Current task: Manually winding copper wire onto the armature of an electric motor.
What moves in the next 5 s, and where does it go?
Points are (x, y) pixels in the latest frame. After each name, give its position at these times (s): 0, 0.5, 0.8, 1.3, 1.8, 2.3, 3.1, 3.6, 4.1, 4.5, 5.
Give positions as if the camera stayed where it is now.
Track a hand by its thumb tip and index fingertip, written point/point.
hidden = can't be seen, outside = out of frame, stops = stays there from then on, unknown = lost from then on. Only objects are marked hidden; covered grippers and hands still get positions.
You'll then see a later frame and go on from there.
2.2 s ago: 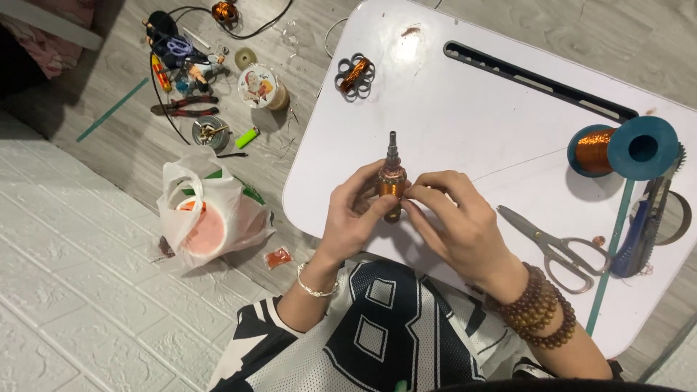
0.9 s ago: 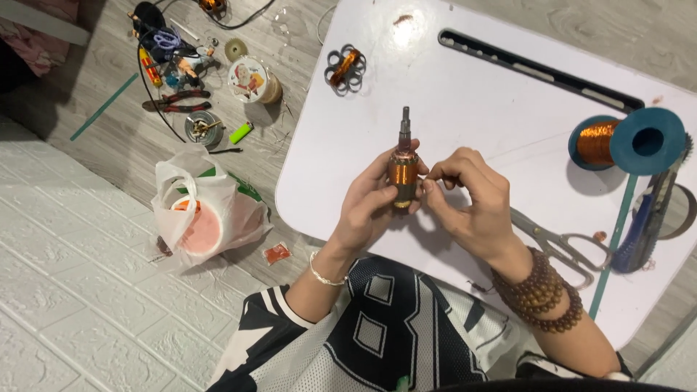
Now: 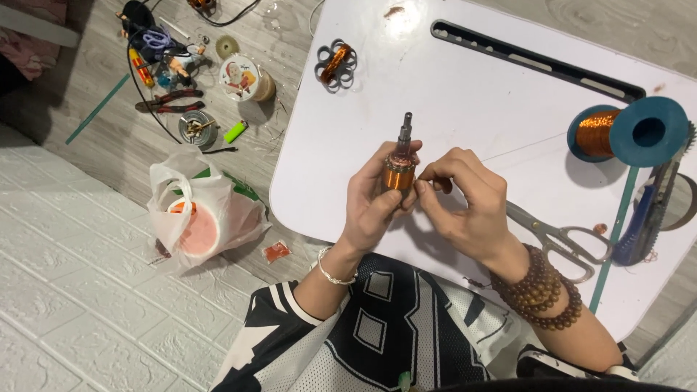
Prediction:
motor armature with copper windings: (400, 170) (404, 171) (406, 163) (408, 162) (412, 158) (417, 150) (415, 151) (414, 155) (418, 148) (418, 152) (411, 144)
left hand: (402, 192)/(415, 144) (399, 191)/(399, 140) (398, 189)/(406, 135) (399, 180)/(411, 134) (405, 180)/(413, 134) (418, 172)/(421, 129) (422, 180)/(429, 138) (421, 179)/(427, 145) (420, 176)/(422, 138) (415, 172)/(420, 135) (401, 162)/(412, 132)
right hand: (420, 175)/(421, 180) (420, 176)/(423, 180) (421, 173)/(424, 178) (423, 172)/(424, 175) (422, 171)/(425, 177) (427, 172)/(429, 167) (452, 155)/(453, 149) (456, 152)/(458, 148) (458, 150)/(463, 147) (445, 161)/(448, 157) (426, 153)/(429, 155)

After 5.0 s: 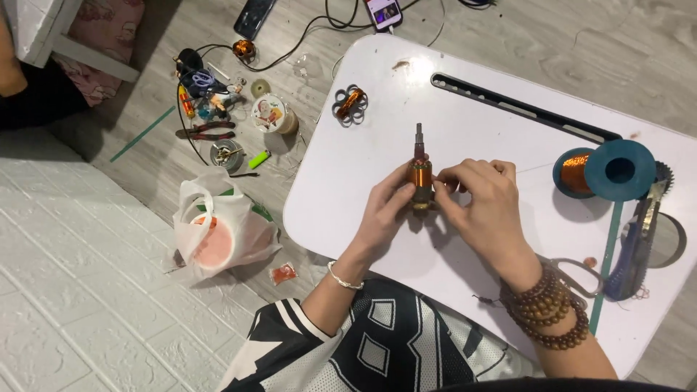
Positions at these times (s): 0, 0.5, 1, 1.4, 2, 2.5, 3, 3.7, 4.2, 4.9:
motor armature with copper windings: (421, 173) (417, 178) (417, 177) (419, 175) (420, 177) (422, 179) (406, 176) (369, 154) (346, 162) (419, 186)
teal spool of copper wire: (599, 171) (599, 171) (599, 171) (599, 171) (599, 171) (599, 171) (585, 171) (567, 172) (595, 166) (609, 173)
left hand: (412, 188)/(424, 163) (412, 194)/(422, 161) (419, 198)/(428, 164) (407, 183)/(423, 163) (425, 196)/(427, 163) (428, 198)/(434, 173) (412, 194)/(420, 167) (380, 166)/(380, 145) (359, 173)/(358, 148) (421, 202)/(432, 172)
right hand: (436, 181)/(438, 184) (433, 183)/(433, 187) (431, 187)/(432, 189) (429, 187)/(431, 190) (424, 189)/(428, 190) (439, 202)/(441, 197) (494, 178)/(498, 157) (590, 174)/(592, 170) (609, 157)/(618, 162) (433, 197)/(432, 201)

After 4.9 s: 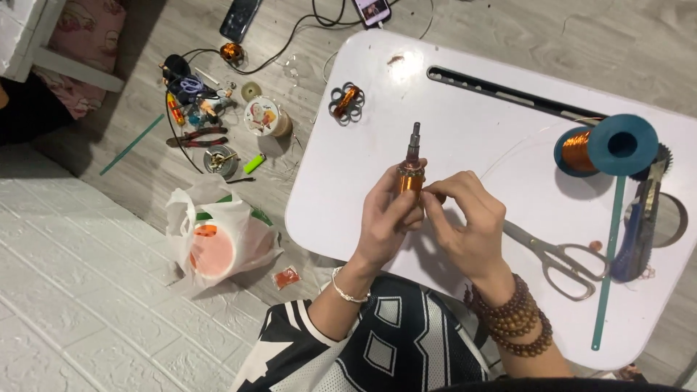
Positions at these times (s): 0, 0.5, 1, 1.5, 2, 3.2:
motor armature with copper windings: (411, 177) (419, 192) (424, 196) (428, 195) (434, 195) (425, 190)
left hand: (413, 193)/(424, 162) (412, 213)/(429, 176) (416, 214)/(433, 174) (414, 212)/(434, 175) (423, 210)/(441, 178) (416, 203)/(428, 167)
right hand: (425, 187)/(424, 191) (433, 201)/(431, 206) (442, 204)/(440, 208) (444, 201)/(443, 205) (446, 199)/(445, 205) (442, 204)/(441, 206)

